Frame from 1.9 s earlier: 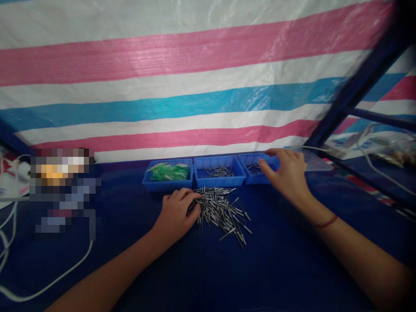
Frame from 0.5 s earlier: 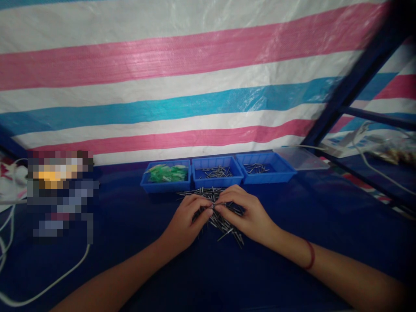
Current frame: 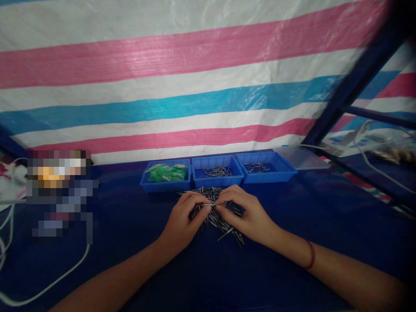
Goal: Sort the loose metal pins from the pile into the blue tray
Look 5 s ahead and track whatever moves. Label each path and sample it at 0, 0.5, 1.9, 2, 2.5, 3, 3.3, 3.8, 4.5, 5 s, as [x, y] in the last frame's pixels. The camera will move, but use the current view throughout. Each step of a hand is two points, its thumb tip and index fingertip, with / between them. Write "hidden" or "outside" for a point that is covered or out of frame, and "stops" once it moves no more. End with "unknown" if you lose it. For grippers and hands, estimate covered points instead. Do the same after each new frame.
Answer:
metal pin: [213, 204] [235, 170] hidden hidden hidden hidden hidden hidden hidden hidden
metal pin: hidden hidden hidden hidden [203, 190] [205, 195] [205, 196] [206, 196] [256, 152] hidden
left hand: [208, 208]/[210, 206] [203, 205]/[206, 195] [200, 205]/[201, 204] [200, 204]/[200, 205] [200, 191]/[202, 191] [201, 199]/[204, 199] [202, 199]/[205, 200] [200, 197]/[203, 196] [190, 196]/[197, 192] [195, 200]/[198, 195]
right hand: [220, 207]/[216, 207] [243, 175]/[240, 177] [222, 209]/[218, 211] [221, 210]/[217, 212] [208, 195]/[204, 198] [206, 203]/[201, 205] [206, 203]/[203, 206] [211, 197]/[209, 200] [258, 154]/[256, 156] [237, 171]/[236, 174]

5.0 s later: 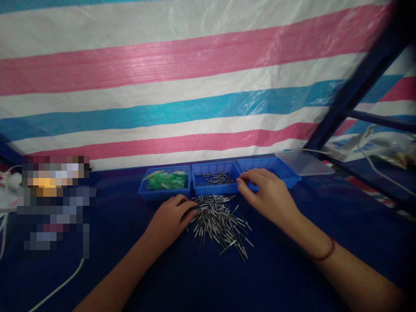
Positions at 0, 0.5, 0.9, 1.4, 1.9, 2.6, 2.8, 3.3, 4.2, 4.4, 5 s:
left hand: [195, 211]/[199, 205] [202, 214]/[204, 212] [204, 213]/[205, 213] [206, 214]/[208, 213] [207, 215]/[208, 214] [207, 215]/[209, 213] [208, 216]/[209, 214] [199, 209]/[203, 206] [201, 208]/[201, 214] [206, 210]/[208, 219] [209, 217]/[212, 218]
right hand: [239, 181]/[238, 183] [211, 217]/[207, 220] [210, 220]/[205, 220] [212, 217]/[210, 221] [212, 219]/[209, 223] [216, 215]/[217, 219] [216, 217]/[217, 220] [248, 175]/[246, 175] [215, 219]/[211, 212] [213, 219]/[212, 216] [218, 213]/[217, 216]

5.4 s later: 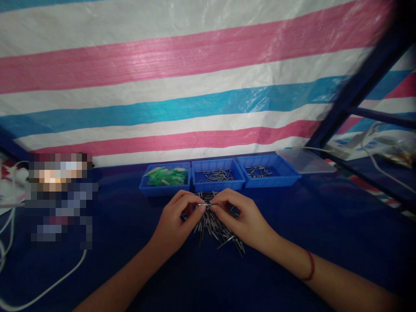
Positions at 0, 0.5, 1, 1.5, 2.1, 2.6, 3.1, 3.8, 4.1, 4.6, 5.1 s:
metal pin: [207, 205] [240, 165] hidden hidden hidden hidden hidden hidden hidden hidden hidden
left hand: [203, 209]/[205, 207] [197, 211]/[203, 207] [199, 213]/[200, 209] [199, 207]/[201, 208] [208, 216]/[209, 213] [205, 213]/[206, 214] [202, 211]/[203, 208] [186, 228]/[185, 217] [190, 218]/[189, 219] [189, 210]/[188, 214] [204, 212]/[205, 216]
right hand: [215, 208]/[212, 209] [247, 171]/[244, 171] [238, 177]/[237, 177] [212, 209]/[209, 209] [213, 211]/[208, 213] [216, 211]/[208, 211] [213, 210]/[206, 209] [242, 175]/[241, 172] [221, 199]/[218, 198] [214, 211]/[210, 210] [212, 213]/[210, 212]

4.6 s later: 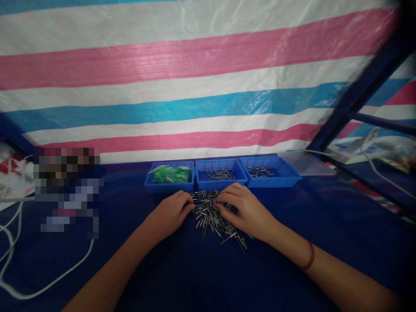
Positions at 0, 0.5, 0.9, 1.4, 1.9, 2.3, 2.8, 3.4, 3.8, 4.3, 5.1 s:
metal pin: hidden [212, 205] [212, 206] [211, 201] [226, 180] hidden hidden hidden hidden hidden hidden
left hand: [194, 205]/[193, 209] [210, 207]/[210, 211] [211, 208]/[213, 212] [209, 204]/[209, 204] [203, 205]/[205, 199] [194, 207]/[190, 206] [193, 208]/[187, 211] [196, 208]/[196, 200] [196, 204]/[196, 206] [206, 205]/[206, 206] [209, 206]/[209, 208]
right hand: [219, 206]/[215, 206] [218, 208]/[216, 207] [219, 206]/[216, 207] [220, 205]/[217, 205] [234, 184]/[229, 185] [261, 165]/[261, 163] [228, 192]/[225, 189] [219, 205]/[217, 205] [219, 207]/[216, 205] [215, 212]/[212, 212] [215, 209]/[213, 216]

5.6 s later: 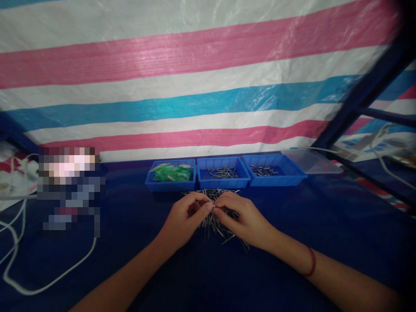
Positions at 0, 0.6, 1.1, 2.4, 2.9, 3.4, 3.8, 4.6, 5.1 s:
metal pin: [214, 205] [213, 203] [260, 160] hidden hidden hidden hidden hidden hidden
metal pin: hidden hidden hidden [210, 208] [210, 202] [210, 206] [210, 204] [248, 168] hidden
left hand: [212, 206]/[211, 206] [209, 205]/[210, 202] [200, 209]/[204, 202] [209, 208]/[210, 213] [206, 203]/[206, 197] [208, 203]/[209, 205] [207, 203]/[210, 202] [206, 211]/[209, 207] [199, 224]/[199, 219]
right hand: [216, 211]/[214, 216] [218, 207]/[217, 209] [261, 163]/[258, 163] [213, 214]/[212, 213] [216, 207]/[214, 213] [213, 211]/[211, 217] [215, 209]/[214, 213] [250, 172]/[248, 171] [241, 177]/[241, 174]

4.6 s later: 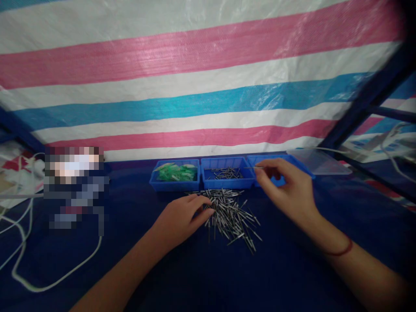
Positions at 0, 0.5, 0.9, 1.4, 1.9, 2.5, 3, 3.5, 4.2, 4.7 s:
metal pin: hidden hidden hidden hidden [214, 206] [218, 205] [218, 203] [219, 195] hidden hidden
left hand: [213, 212]/[214, 208] [204, 224]/[204, 219] [206, 224]/[208, 217] [204, 211]/[210, 210] [212, 210]/[215, 208] [218, 211]/[220, 213] [218, 209]/[219, 210] [216, 212]/[215, 199] [199, 214]/[201, 214] [213, 209]/[220, 208]
right hand: [258, 172]/[256, 171] [248, 177]/[247, 174] [229, 196]/[227, 197] [219, 213]/[213, 205] [219, 207]/[216, 208] [222, 205]/[222, 208] [222, 204]/[221, 206] [228, 199]/[223, 200] [253, 172]/[253, 170] [212, 224]/[211, 222]

